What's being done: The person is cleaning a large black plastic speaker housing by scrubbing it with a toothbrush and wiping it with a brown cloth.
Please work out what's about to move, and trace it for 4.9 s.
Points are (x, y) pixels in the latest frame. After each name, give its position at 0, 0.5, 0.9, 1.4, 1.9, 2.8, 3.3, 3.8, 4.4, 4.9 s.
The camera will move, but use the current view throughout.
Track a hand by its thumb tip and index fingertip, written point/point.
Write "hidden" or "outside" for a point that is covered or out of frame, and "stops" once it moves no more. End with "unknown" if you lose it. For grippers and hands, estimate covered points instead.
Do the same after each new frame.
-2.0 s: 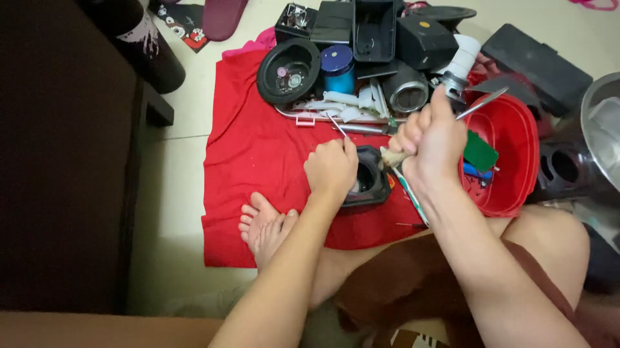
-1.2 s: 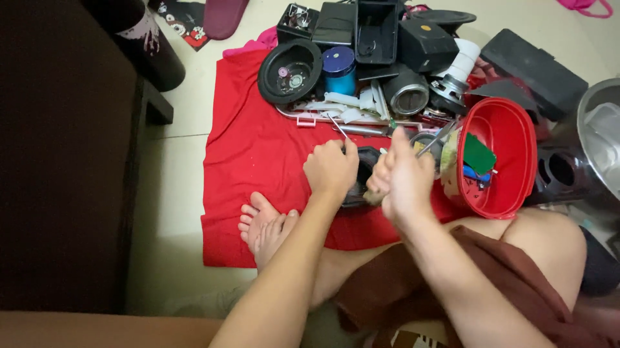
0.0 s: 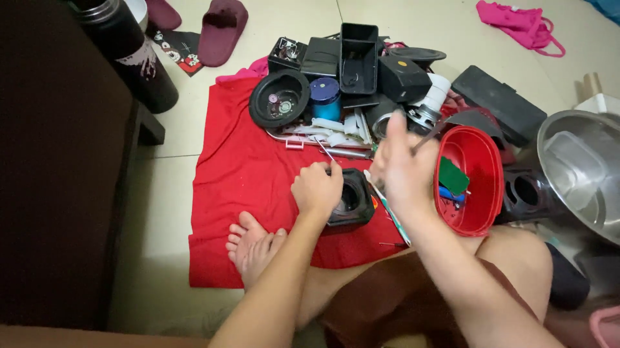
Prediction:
screwdriver with a worn yellowish handle: (407, 155) (385, 194) (385, 177) (396, 159) (401, 145) (352, 162) (361, 161) (365, 157) (361, 155) (366, 155)
right hand: (402, 111)/(394, 167) (375, 156)/(370, 207) (379, 138)/(367, 190) (389, 114)/(376, 172) (398, 100)/(382, 158) (334, 162)/(342, 151) (342, 158)/(352, 152) (346, 156)/(357, 151) (342, 157)/(355, 145) (347, 156)/(362, 144)

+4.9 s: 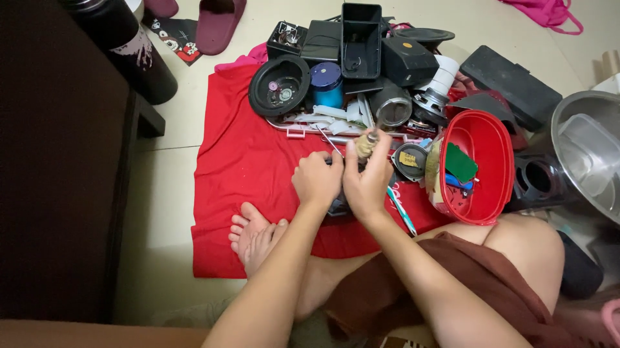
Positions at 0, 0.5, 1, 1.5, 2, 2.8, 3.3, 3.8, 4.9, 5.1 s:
right hand: (348, 143)/(365, 130) (343, 141)/(360, 132) (334, 144)/(352, 140) (344, 142)/(356, 141) (339, 143)/(350, 135) (345, 143)/(352, 138) (342, 143)/(349, 142) (347, 144)/(353, 142) (344, 143)/(354, 143) (348, 144)/(360, 146)

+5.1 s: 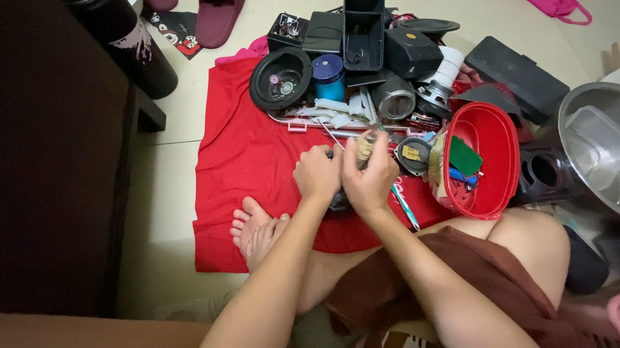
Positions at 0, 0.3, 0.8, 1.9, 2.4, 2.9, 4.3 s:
screwdriver with a worn yellowish handle: (368, 143) (382, 147) (402, 168) (397, 177) (385, 176) (356, 181) (340, 155)
left hand: (335, 147)/(335, 157) (335, 147)/(335, 156) (335, 149)/(335, 157) (335, 148)/(334, 157) (335, 146)/(334, 157) (339, 145)/(337, 145) (318, 145)/(333, 153)
right hand: (347, 137)/(360, 139) (361, 140)/(369, 138) (372, 156)/(385, 151) (360, 165)/(369, 160) (354, 160)/(359, 148) (334, 184)/(340, 175) (317, 138)/(322, 144)

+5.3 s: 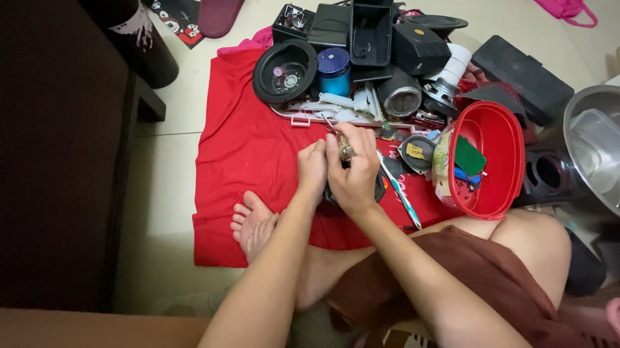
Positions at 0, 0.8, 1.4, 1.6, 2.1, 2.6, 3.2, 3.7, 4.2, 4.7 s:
screwdriver with a worn yellowish handle: (346, 150) (349, 149) (348, 151) (349, 152) (344, 148) (352, 147) (351, 148) (361, 139) (348, 154) (344, 165)
right hand: (328, 134)/(331, 128) (332, 132)/(333, 131) (333, 133)/(334, 132) (335, 134)/(334, 132) (332, 134)/(331, 136) (339, 132)/(346, 128) (335, 133)/(341, 133) (339, 108)/(338, 146) (329, 129)/(334, 166) (323, 137)/(331, 177)

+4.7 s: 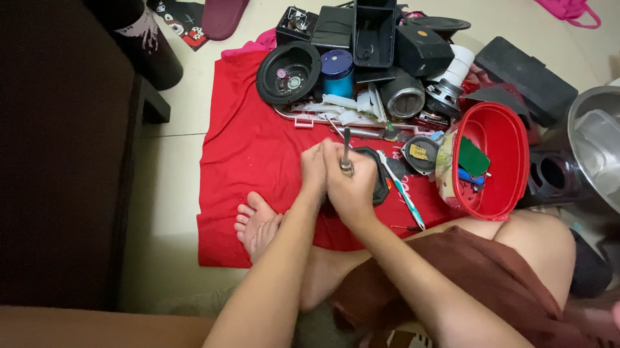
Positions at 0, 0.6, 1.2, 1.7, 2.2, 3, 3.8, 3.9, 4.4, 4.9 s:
screwdriver with a worn yellowish handle: (346, 165) (366, 161) (385, 149) (401, 159) (328, 199) (343, 209) (397, 178) (411, 164) (360, 185) (328, 156)
right hand: (324, 138)/(332, 178) (351, 134)/(351, 172) (366, 115)/(361, 161) (387, 129)/(381, 168) (306, 178)/(321, 214) (318, 183)/(333, 221) (379, 149)/(375, 187) (395, 132)/(388, 172) (332, 171)/(343, 182) (307, 164)/(313, 149)

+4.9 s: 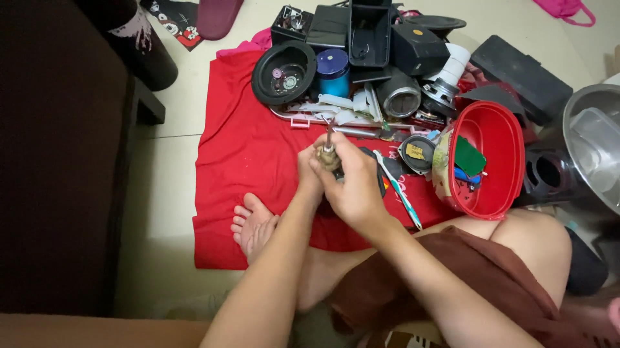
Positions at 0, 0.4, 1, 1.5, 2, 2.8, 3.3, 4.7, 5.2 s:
screwdriver with a worn yellowish handle: (328, 155) (339, 138) (353, 147) (369, 125) (395, 116) (393, 158) (419, 165) (399, 151) (411, 144)
left hand: (327, 148)/(332, 156) (325, 144)/(336, 150) (323, 144)/(336, 146) (324, 146)/(341, 148) (323, 145)/(341, 147) (320, 144)/(338, 147) (348, 140)/(347, 147) (361, 149)/(354, 157) (361, 148)/(354, 158)
right hand: (307, 163)/(313, 147) (319, 146)/(328, 118) (330, 141)/(337, 122) (343, 115)/(347, 97) (359, 102)/(371, 85) (368, 160)/(380, 136) (394, 172)/(407, 145) (368, 165)/(381, 145) (376, 155)/(392, 136)

